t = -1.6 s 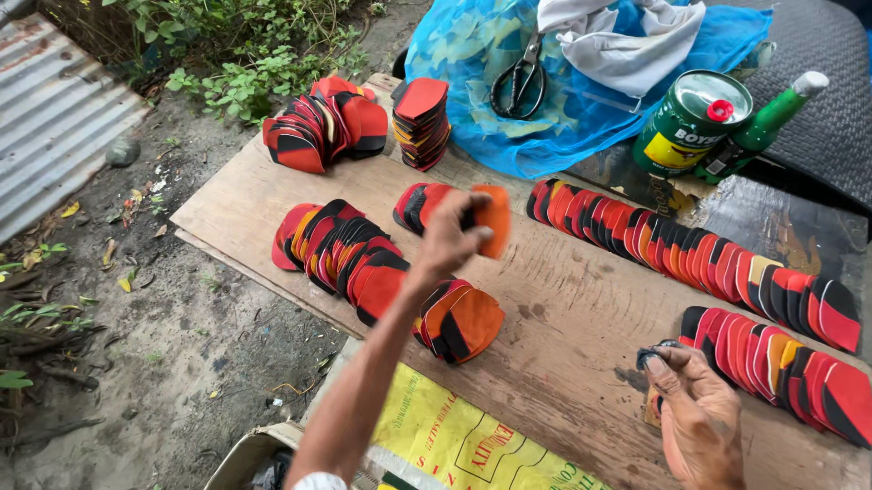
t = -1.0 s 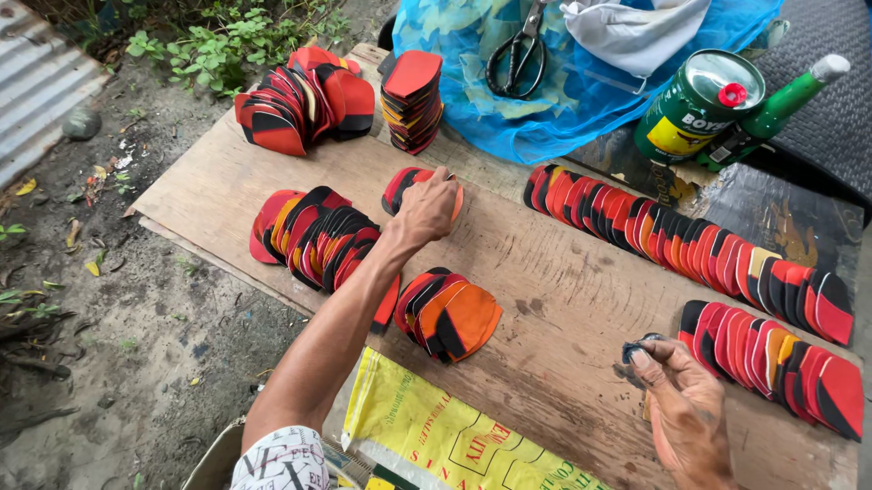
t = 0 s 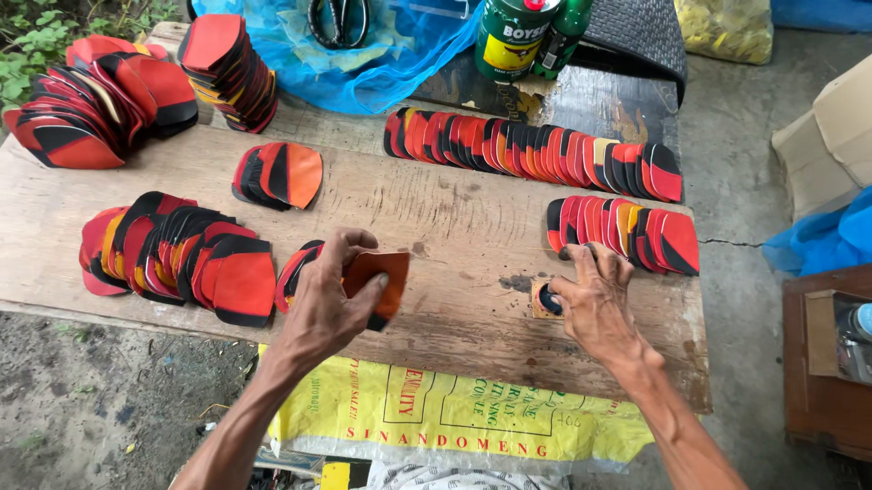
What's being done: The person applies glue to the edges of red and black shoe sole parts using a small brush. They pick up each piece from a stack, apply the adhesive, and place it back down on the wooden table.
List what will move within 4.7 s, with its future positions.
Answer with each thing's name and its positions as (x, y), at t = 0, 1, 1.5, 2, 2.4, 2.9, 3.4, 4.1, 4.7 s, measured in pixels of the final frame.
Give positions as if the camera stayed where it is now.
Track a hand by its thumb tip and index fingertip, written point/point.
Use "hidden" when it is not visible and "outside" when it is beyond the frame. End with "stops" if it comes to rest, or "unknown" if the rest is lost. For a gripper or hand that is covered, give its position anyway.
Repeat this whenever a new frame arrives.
orange sole piece with black corner: (380, 283) (507, 300) (510, 302) (510, 297) (511, 293) (509, 288) (507, 280) (507, 276) (507, 267)
small dark glue applicator: (552, 294) (544, 280) (553, 272) (548, 280) (541, 288) (538, 283) (533, 287) stops
left hand: (379, 278)/(371, 251) (516, 308)/(526, 268) (513, 312)/(525, 271) (516, 307)/(525, 265) (517, 301)/(527, 260) (514, 295)/(524, 255) (513, 286)/(520, 245) (515, 282)/(520, 241) (513, 280)/(516, 232)
right hand: (564, 301)/(555, 288) (551, 285)/(548, 279) (563, 276)/(561, 270) (556, 286)/(553, 280) (549, 292)/(545, 287) (546, 292)/(544, 286) (542, 294)/(536, 286) (540, 292)/(539, 285) (535, 293)/(532, 288)

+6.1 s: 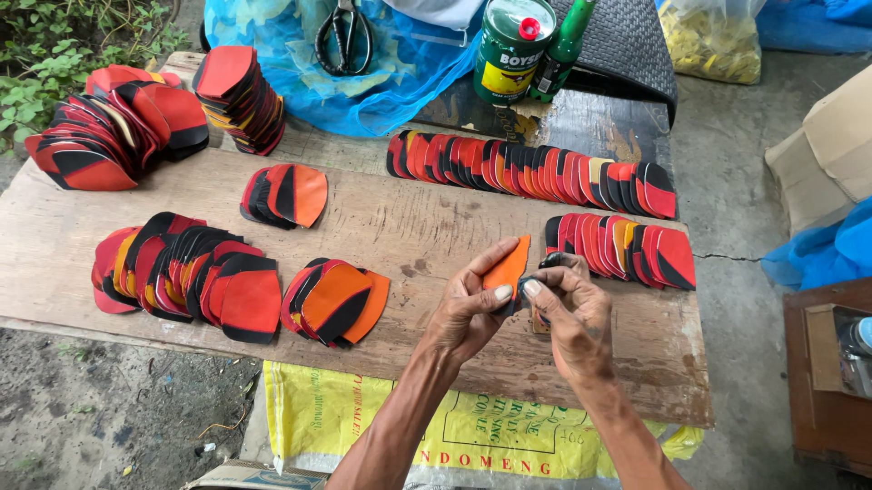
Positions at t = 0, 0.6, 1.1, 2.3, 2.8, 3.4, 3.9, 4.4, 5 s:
orange sole piece with black corner: (507, 274) (502, 268) (503, 296) (476, 275) (326, 198) (331, 199) (308, 194) stops
orange sole piece with curved black edge: (335, 301) (335, 301) (335, 301) (335, 301) (335, 301) (335, 301) (335, 301) (358, 294) (501, 295)
small dark glue applicator: (526, 284) (513, 309) (540, 274) (553, 262) (444, 261) (451, 256) (522, 278) (546, 306) (554, 303)
left hand: (506, 293)/(513, 242) (501, 291)/(506, 238) (496, 305)/(514, 265) (475, 282)/(485, 237) (328, 201)/(331, 169) (331, 205)/(338, 185) (358, 246)/(350, 214) (360, 294)/(354, 258) (503, 308)/(505, 271)
right hand: (531, 290)/(531, 282) (520, 318)/(520, 310) (550, 278)/(548, 270) (563, 272)/(559, 260) (450, 268)/(451, 259) (455, 262)/(459, 252) (526, 283)/(532, 274) (559, 318)/(549, 306) (560, 312)/(560, 302)

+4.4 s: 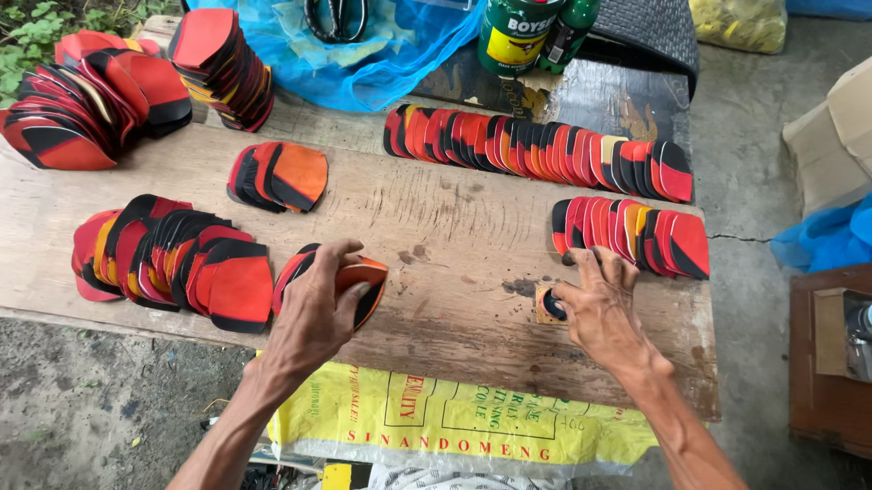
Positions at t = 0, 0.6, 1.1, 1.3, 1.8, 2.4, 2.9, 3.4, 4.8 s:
orange sole piece with curved black edge: (358, 287) (509, 288) (532, 284) (524, 276) (523, 278) (519, 280) (524, 285) (521, 282) (520, 306)
small dark glue applicator: (555, 297) (564, 296) (556, 297) (539, 325) (551, 288) (552, 286) (554, 279) (542, 293) (558, 273)
left hand: (360, 286)/(353, 248) (511, 302)/(513, 261) (533, 304)/(536, 254) (529, 295)/(527, 248) (527, 297)/(527, 248) (520, 298)/(522, 251) (525, 306)/(528, 256) (520, 304)/(525, 255) (506, 328)/(529, 279)
right hand: (567, 309)/(558, 296) (571, 306)/(571, 294) (564, 304)/(558, 297) (544, 330)/(543, 324) (553, 297)/(554, 292) (555, 294)/(552, 285) (558, 284)/(555, 282) (550, 295)/(547, 295) (565, 275)/(562, 267)

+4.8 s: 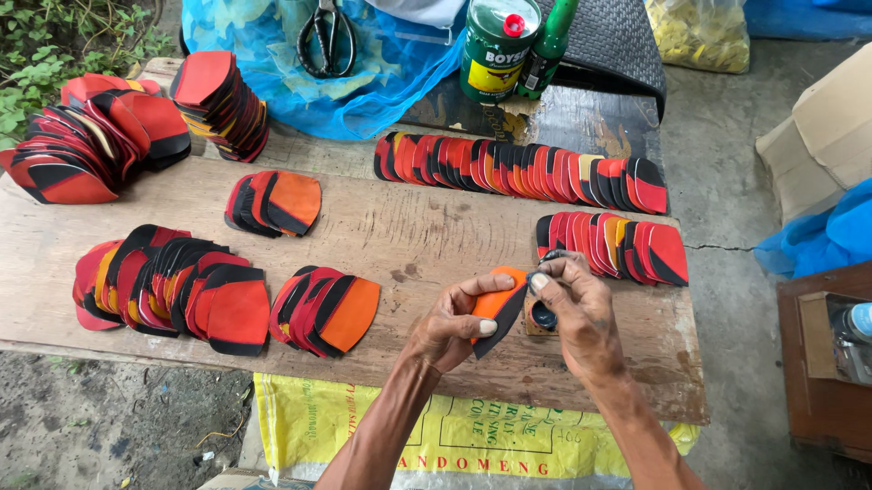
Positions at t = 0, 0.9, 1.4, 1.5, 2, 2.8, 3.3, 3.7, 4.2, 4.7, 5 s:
orange sole piece with curved black edge: (499, 309) (499, 312) (500, 311) (499, 312) (499, 310) (489, 303) (481, 275) (452, 259) (318, 192) (306, 195) (299, 206)
small dark glue applicator: (534, 279) (543, 278) (542, 275) (543, 275) (537, 273) (527, 292) (509, 308) (536, 302) (530, 294) (521, 286) (539, 306)
left hand: (486, 332)/(508, 285) (487, 334)/(510, 288) (486, 333)/(509, 288) (485, 333)/(509, 287) (486, 333)/(508, 285) (484, 327)/(504, 270) (487, 300)/(491, 242) (456, 272)/(461, 221) (318, 200)/(316, 174) (303, 206)/(301, 182) (344, 320)/(351, 266)
right hand: (541, 280)/(538, 273) (543, 281)/(546, 276) (547, 278)/(548, 271) (550, 278)/(550, 270) (546, 275)/(545, 267) (534, 291)/(532, 286) (514, 313)/(513, 303) (543, 309)/(542, 297) (537, 298)/(542, 286) (527, 290)/(532, 277) (554, 320)/(542, 306)

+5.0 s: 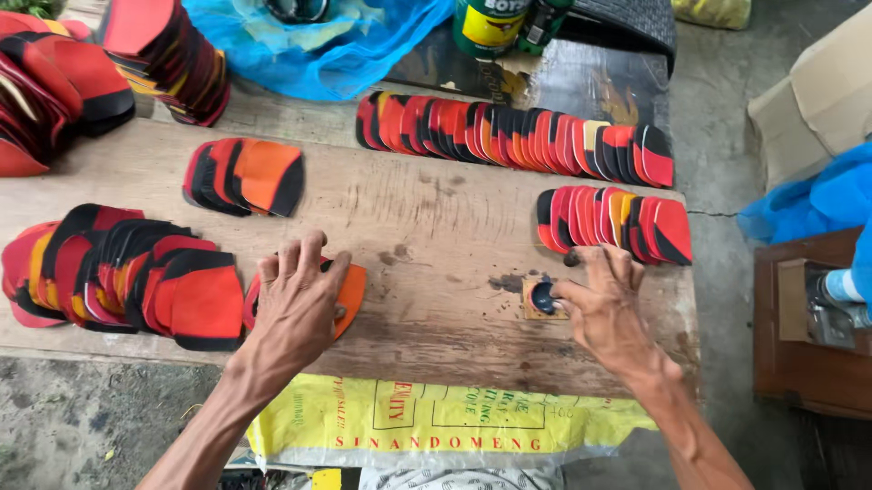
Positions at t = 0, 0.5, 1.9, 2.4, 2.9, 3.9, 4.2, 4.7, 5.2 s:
orange sole piece with black stripe: (345, 297) (405, 306) (529, 313) (528, 305) (524, 292) (529, 271) (529, 271) (529, 270) (539, 307)
small dark glue applicator: (553, 293) (568, 292) (565, 265) (561, 278) (540, 298) (544, 298) (545, 290) (540, 297) (573, 259)
left hand: (342, 308)/(349, 249) (408, 290)/(399, 274) (523, 325)/(535, 274) (524, 318)/(534, 258) (525, 307)/(530, 245) (530, 296)/(526, 223) (529, 296)/(526, 222) (528, 294)/(526, 222) (533, 337)/(544, 248)
right hand: (568, 307)/(557, 294) (582, 305)/(574, 291) (571, 270)/(570, 264) (569, 283)/(566, 277) (547, 301)/(544, 294) (550, 304)/(548, 295) (547, 298)/(545, 291) (548, 302)/(547, 291) (580, 264)/(581, 254)

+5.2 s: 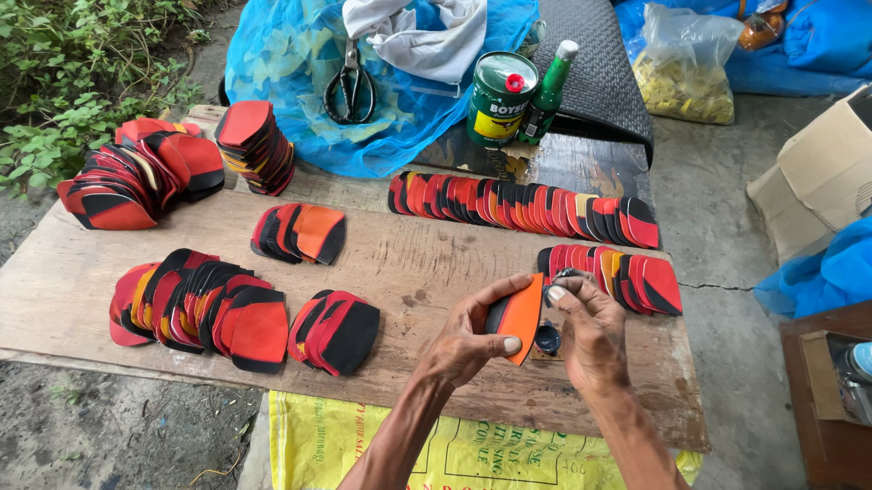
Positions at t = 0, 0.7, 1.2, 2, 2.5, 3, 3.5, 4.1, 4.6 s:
orange sole piece with black stripe: (516, 318) (517, 321) (501, 287) (335, 229) (330, 225) (328, 232) stops
black and dark red sole piece: (350, 336) (350, 336) (350, 336) (350, 336) (350, 336) (362, 324) (426, 343) (508, 323) (513, 335)
small dark glue applicator: (550, 290) (552, 281) (527, 318) (494, 312) (492, 313) (556, 335) (545, 327) (537, 315) (548, 301)
left hand: (514, 346)/(525, 281) (512, 350)/(527, 286) (507, 312)/(501, 258) (326, 237)/(332, 214) (327, 249)/(328, 222) (353, 345)/(365, 296) (429, 345)/(431, 313) (508, 332)/(511, 297) (509, 346)/(522, 308)
right hand: (556, 294)/(556, 286) (564, 283)/(557, 277) (531, 323)/(530, 315) (498, 317)/(505, 304) (496, 319)/(503, 305) (565, 338)/(557, 326) (557, 336)/(546, 325) (546, 320)/(542, 312) (557, 303)/(557, 297)

